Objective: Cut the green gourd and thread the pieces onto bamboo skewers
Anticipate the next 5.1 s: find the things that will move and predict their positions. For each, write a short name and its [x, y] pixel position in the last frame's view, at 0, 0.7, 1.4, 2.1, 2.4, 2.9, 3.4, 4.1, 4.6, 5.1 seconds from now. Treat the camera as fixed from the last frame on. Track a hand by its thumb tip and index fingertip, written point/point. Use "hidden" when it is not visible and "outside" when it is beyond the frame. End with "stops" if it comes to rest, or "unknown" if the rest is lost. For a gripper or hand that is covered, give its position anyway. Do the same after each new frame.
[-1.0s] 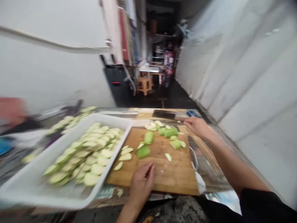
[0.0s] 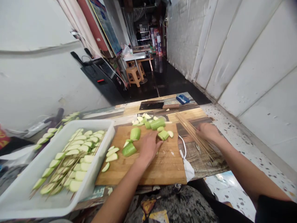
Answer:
thin bamboo skewer: [197, 129] [179, 126] [158, 153] [156, 154] [156, 153] [153, 151] [152, 151] [153, 152] [154, 152] [161, 149]
half-moon gourd slice: hidden [158, 139] [138, 138] [136, 137] [136, 138] [138, 136] [139, 135] [142, 137] [147, 143] [156, 143]
left hand: [162, 141]/[160, 133] [159, 143]/[159, 144] [136, 138]/[138, 138] [133, 139]/[135, 137] [134, 139]/[135, 138] [135, 136]/[137, 135] [136, 135]/[138, 135] [140, 137]/[140, 136] [145, 141]/[146, 141] [154, 142]/[156, 141]
right hand: [196, 130]/[197, 127] [188, 135]/[182, 133] [169, 164]/[165, 163] [170, 165]/[163, 159] [170, 165]/[163, 160] [160, 159]/[154, 157] [159, 158]/[152, 157] [158, 157]/[152, 157] [156, 154]/[152, 158] [162, 151]/[158, 156]

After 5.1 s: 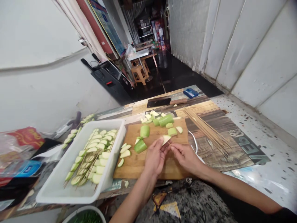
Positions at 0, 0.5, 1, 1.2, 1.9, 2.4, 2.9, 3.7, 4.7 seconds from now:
thin bamboo skewer: [171, 146] [194, 136] [189, 138] [187, 139] [181, 146] [176, 153] [175, 152] [170, 150] [171, 151]
half-moon gourd slice: [166, 139] [192, 130] [186, 134] [185, 134] [179, 143] [174, 151] [174, 151] [169, 149] [169, 147]
half-moon gourd slice: hidden hidden [164, 134] [162, 134] [155, 129] [153, 132] [154, 132] [154, 131] [160, 135]
left hand: [163, 138]/[165, 137] [178, 133]/[173, 130] [166, 138]/[164, 131] [165, 139]/[163, 135] [155, 132]/[156, 128] [151, 132]/[153, 131] [152, 132]/[153, 132] [152, 131]/[153, 130] [159, 135]/[159, 134]
right hand: [172, 148]/[168, 152] [197, 141]/[192, 140] [193, 145]/[188, 145] [191, 145]/[186, 144] [187, 152]/[181, 154] [183, 159]/[177, 160] [183, 158]/[177, 159] [177, 157]/[172, 160] [175, 156]/[171, 160]

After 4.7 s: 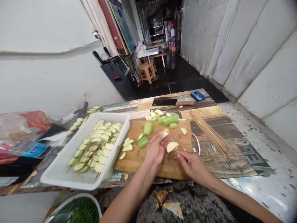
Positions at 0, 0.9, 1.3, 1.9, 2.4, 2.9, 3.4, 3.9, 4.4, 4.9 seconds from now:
thin bamboo skewer: [174, 150] [191, 141] [189, 141] [182, 148] [178, 150] [178, 150] [176, 149] [174, 142] [174, 144] [173, 146]
half-moon gourd slice: [172, 146] [190, 138] [188, 138] [180, 146] [177, 149] [177, 149] [175, 147] [173, 140] [175, 143] [174, 148]
half-moon gourd slice: [165, 134] [186, 131] [185, 132] [176, 140] [171, 144] [172, 143] [171, 141] [168, 134] [168, 135] [169, 138]
half-moon gourd slice: hidden [167, 133] [165, 130] [160, 126] [158, 129] [160, 130] [162, 130] [163, 127] [164, 128] [163, 130]
right hand: [178, 156]/[173, 159] [195, 148]/[190, 147] [194, 149]/[188, 147] [188, 156]/[182, 155] [185, 159]/[179, 159] [185, 159]/[178, 159] [182, 156]/[177, 159] [179, 150]/[173, 153] [178, 151]/[174, 155] [178, 154]/[177, 162]

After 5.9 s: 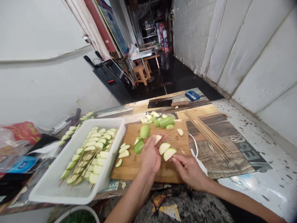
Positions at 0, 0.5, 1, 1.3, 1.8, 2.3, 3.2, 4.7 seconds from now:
thin bamboo skewer: [168, 152] [187, 139] [177, 153] [176, 153] [176, 153] [175, 153] [175, 153] [177, 146]
half-moon gourd slice: [169, 154] [188, 141] [181, 156] [180, 157] [179, 156] [179, 156] [178, 157] [182, 152]
half-moon gourd slice: [164, 148] [184, 135] [175, 151] [173, 151] [173, 151] [173, 151] [172, 151] [177, 146]
half-moon gourd slice: [158, 139] [179, 129] [170, 145] [168, 146] [168, 146] [167, 147] [167, 146] [172, 140]
half-moon gourd slice: hidden [163, 137] [154, 132] [153, 133] [155, 134] [155, 134] [157, 134] [167, 135]
left hand: [158, 135]/[161, 135] [165, 139]/[165, 137] [156, 132]/[156, 130] [154, 133]/[154, 130] [154, 133]/[154, 132] [153, 133]/[154, 133] [156, 133]/[157, 133] [163, 134]/[164, 133]
right hand: [173, 159]/[171, 166] [192, 147]/[187, 149] [186, 162]/[183, 168] [184, 163]/[182, 168] [184, 162]/[182, 169] [183, 162]/[181, 168] [182, 162]/[180, 168] [187, 159]/[182, 162]

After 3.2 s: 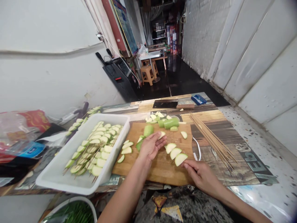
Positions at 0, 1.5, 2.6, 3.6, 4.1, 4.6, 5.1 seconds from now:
thin bamboo skewer: [178, 155] [181, 149] [134, 135] [102, 161] stops
half-moon gourd slice: [181, 159] [185, 155] [138, 138] [97, 171] stops
half-moon gourd slice: [175, 153] [180, 148] [133, 135] [101, 164] stops
half-moon gourd slice: [170, 147] [175, 142] [129, 132] [104, 157] stops
half-moon gourd slice: [161, 134] [172, 137] [121, 131] [106, 150] stops
left hand: [160, 134]/[161, 133] [168, 135]/[169, 134] [145, 157]/[148, 150] [150, 160]/[155, 156] [150, 158]/[151, 153] [161, 127]/[163, 118] [163, 133]/[166, 125]
right hand: [185, 165]/[182, 171] [190, 162]/[185, 165] [146, 142]/[147, 140] [120, 137]/[125, 137] [215, 131]/[216, 127] unknown

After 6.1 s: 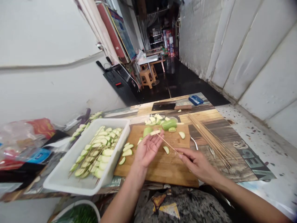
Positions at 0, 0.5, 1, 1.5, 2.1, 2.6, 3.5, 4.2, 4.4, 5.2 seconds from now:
thin bamboo skewer: [170, 146] [167, 150] [167, 149] [168, 149] [168, 149] [167, 147] [167, 146] [175, 148] [177, 150] [174, 160]
half-moon gourd slice: [155, 132] [151, 133] [152, 134] [152, 135] [154, 132] [155, 132] [158, 133] [170, 143] [172, 146] [171, 155]
left hand: [151, 135]/[156, 131] [149, 135]/[151, 132] [150, 135]/[152, 132] [151, 136]/[152, 133] [152, 132]/[154, 131] [154, 131]/[155, 131] [157, 133]/[159, 132] [169, 144]/[171, 138] [172, 148]/[174, 141] [170, 156]/[171, 151]
right hand: [180, 156]/[172, 151] [179, 163]/[171, 156] [180, 162]/[172, 156] [180, 163]/[173, 156] [176, 158]/[170, 155] [174, 155]/[167, 153] [172, 153]/[167, 151] [182, 157]/[176, 155] [184, 158]/[177, 154] [184, 172]/[174, 162]

